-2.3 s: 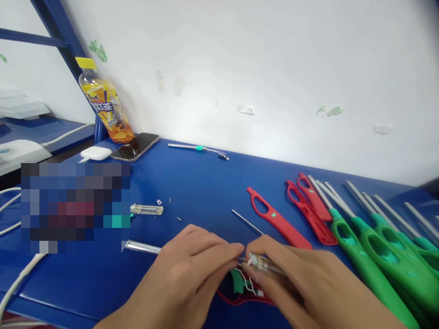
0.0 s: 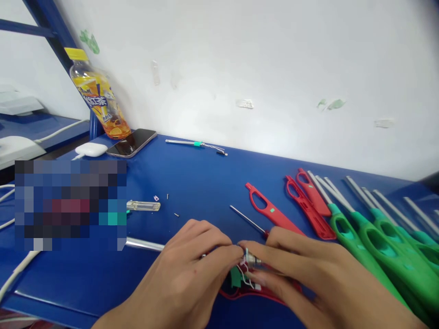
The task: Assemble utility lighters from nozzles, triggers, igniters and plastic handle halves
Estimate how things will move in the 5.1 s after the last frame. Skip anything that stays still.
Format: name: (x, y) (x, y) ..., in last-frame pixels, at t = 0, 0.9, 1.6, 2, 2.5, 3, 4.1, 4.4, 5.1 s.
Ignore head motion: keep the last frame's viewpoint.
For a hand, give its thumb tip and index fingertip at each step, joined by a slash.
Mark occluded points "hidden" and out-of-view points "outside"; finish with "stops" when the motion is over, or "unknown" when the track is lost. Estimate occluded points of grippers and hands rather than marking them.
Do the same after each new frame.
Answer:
clear plastic fuel tank: (259, 260) (259, 255) (258, 258) (258, 259) (263, 259) (277, 263) (283, 279) (280, 278) (270, 279)
left hand: (228, 248)/(245, 257) (224, 244)/(241, 259) (224, 249)/(242, 265) (224, 247)/(240, 263) (227, 244)/(245, 253) (214, 246)/(227, 263) (205, 258)/(225, 277) (231, 263)/(237, 277) (230, 266)/(236, 283)
right hand: (255, 260)/(251, 277) (261, 256)/(247, 268) (260, 259)/(242, 265) (259, 259)/(243, 265) (257, 260)/(247, 268) (265, 257)/(258, 266) (277, 279)/(265, 279) (277, 273)/(268, 286) (289, 269)/(267, 290)

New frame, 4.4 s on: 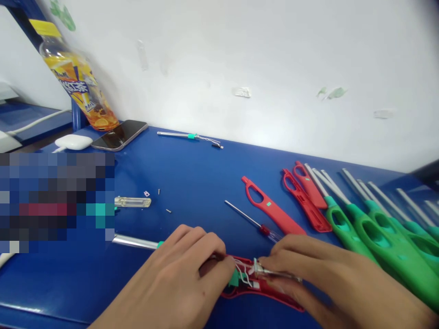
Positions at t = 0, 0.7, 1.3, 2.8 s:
clear plastic fuel tank: (276, 272) (266, 274) (264, 273) (273, 274)
left hand: (225, 261)/(232, 274) (224, 264)/(230, 280) (231, 269)/(242, 265) (236, 278)/(243, 278)
right hand: (273, 268)/(264, 281) (285, 264)/(263, 285) (293, 276)/(247, 273) (312, 262)/(263, 249)

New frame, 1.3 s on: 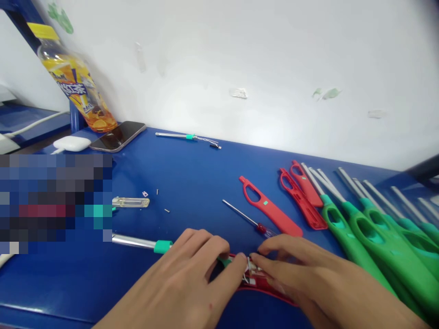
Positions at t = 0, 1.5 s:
left hand: (228, 266)/(239, 263) (232, 275)/(240, 276)
right hand: (289, 273)/(244, 271) (307, 258)/(259, 247)

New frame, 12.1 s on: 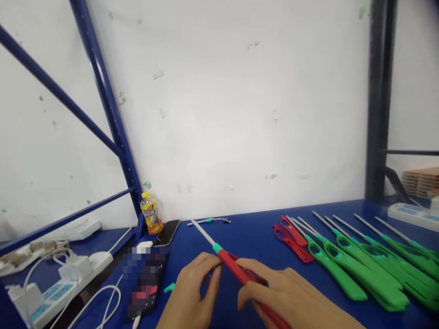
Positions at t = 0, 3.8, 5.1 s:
small screwdriver with red and clear handle: hidden (269, 273) (257, 245)
tiny metal screw: hidden (212, 276) (225, 261)
left hand: (219, 268)/(232, 264) (202, 278)/(212, 276) (219, 256)/(226, 261)

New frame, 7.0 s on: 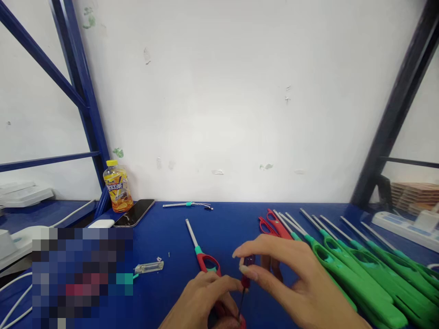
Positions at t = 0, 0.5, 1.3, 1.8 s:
red handle cover half: (217, 286) (216, 280) (216, 276) (225, 309)
left hand: (221, 328)/(244, 304) (218, 328)/(223, 319) (227, 327)/(234, 320) (209, 308)/(238, 308)
right hand: (239, 264)/(230, 262) (238, 266)/(230, 264) (238, 272)/(232, 272) (244, 264)/(229, 264)

